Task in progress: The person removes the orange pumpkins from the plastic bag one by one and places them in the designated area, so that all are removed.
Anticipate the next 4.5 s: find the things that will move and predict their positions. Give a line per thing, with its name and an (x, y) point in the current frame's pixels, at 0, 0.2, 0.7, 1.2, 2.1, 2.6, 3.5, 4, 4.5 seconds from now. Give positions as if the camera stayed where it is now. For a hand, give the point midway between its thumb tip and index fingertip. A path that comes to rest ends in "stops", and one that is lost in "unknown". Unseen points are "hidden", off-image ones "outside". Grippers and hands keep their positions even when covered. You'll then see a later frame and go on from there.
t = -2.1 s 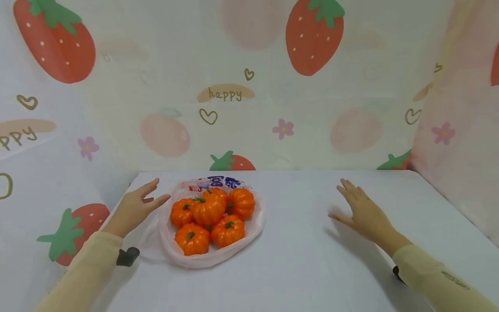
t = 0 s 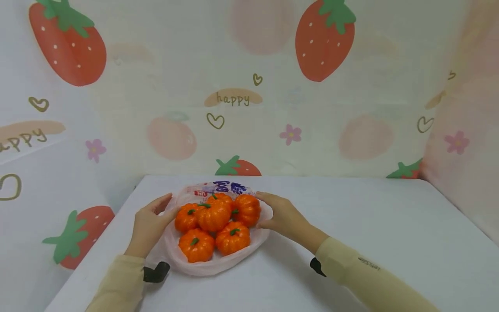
small orange pumpkin: (246, 210) (246, 210) (246, 210) (244, 209) (251, 204) (272, 198) (304, 195) (306, 202) (307, 212)
right hand: (252, 206) (247, 206) (243, 205) (243, 205) (249, 200) (272, 196) (305, 192) (307, 196) (306, 204)

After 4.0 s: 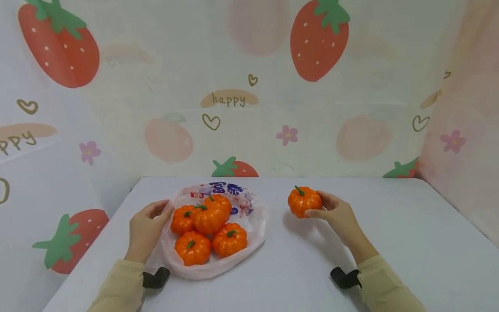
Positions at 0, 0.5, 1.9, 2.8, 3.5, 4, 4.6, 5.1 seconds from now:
small orange pumpkin: (304, 202) (305, 212) (310, 217) stops
right hand: (304, 196) (304, 205) (309, 212) (283, 203) (224, 207) (213, 206) stops

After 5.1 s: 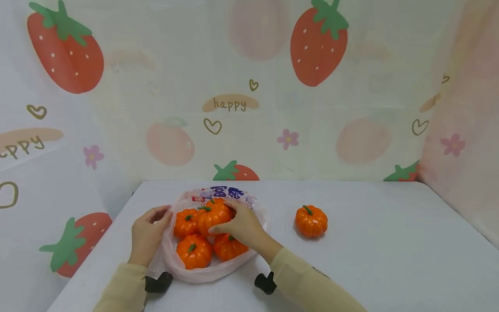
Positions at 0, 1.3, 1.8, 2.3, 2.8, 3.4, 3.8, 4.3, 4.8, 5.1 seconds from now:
small orange pumpkin: (214, 219) (269, 218) (297, 216) (328, 209) (356, 209) (364, 215) (358, 219) (360, 219) stops
right hand: (215, 210) (268, 210) (296, 210) (327, 204) (353, 204) (361, 209) (356, 210) (357, 211) (359, 214) (359, 215)

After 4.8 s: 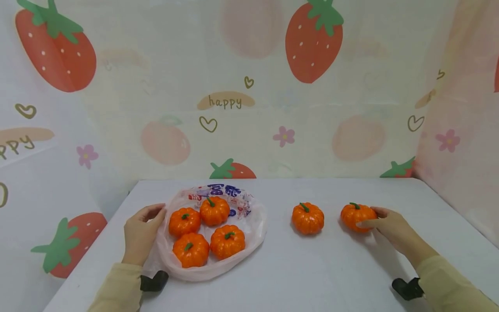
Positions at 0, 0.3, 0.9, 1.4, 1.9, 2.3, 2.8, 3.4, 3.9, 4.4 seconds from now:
small orange pumpkin: (228, 241) (228, 241) (228, 241) (228, 241) (228, 241) (228, 241) (228, 242) (228, 238) (252, 225) (291, 227)
right hand: (355, 210) (356, 212) (348, 209) (294, 220) (250, 221) (233, 225) (227, 230) (228, 228) (250, 217) (288, 218)

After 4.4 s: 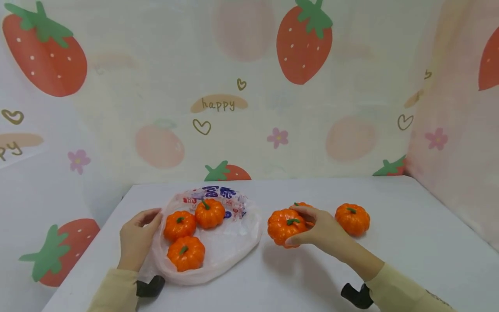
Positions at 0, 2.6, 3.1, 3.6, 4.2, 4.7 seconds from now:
small orange pumpkin: (286, 227) hidden hidden (398, 220) stops

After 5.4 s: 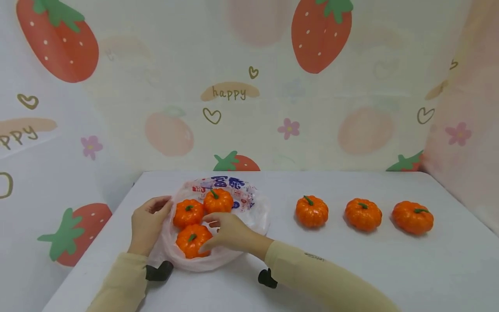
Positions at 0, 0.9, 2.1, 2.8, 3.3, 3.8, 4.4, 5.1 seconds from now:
small orange pumpkin: (194, 241) (207, 231) (312, 244) (330, 259) stops
right hand: (202, 229) (213, 222) (310, 234) (328, 247) (329, 241) (291, 214) (239, 203) (225, 189)

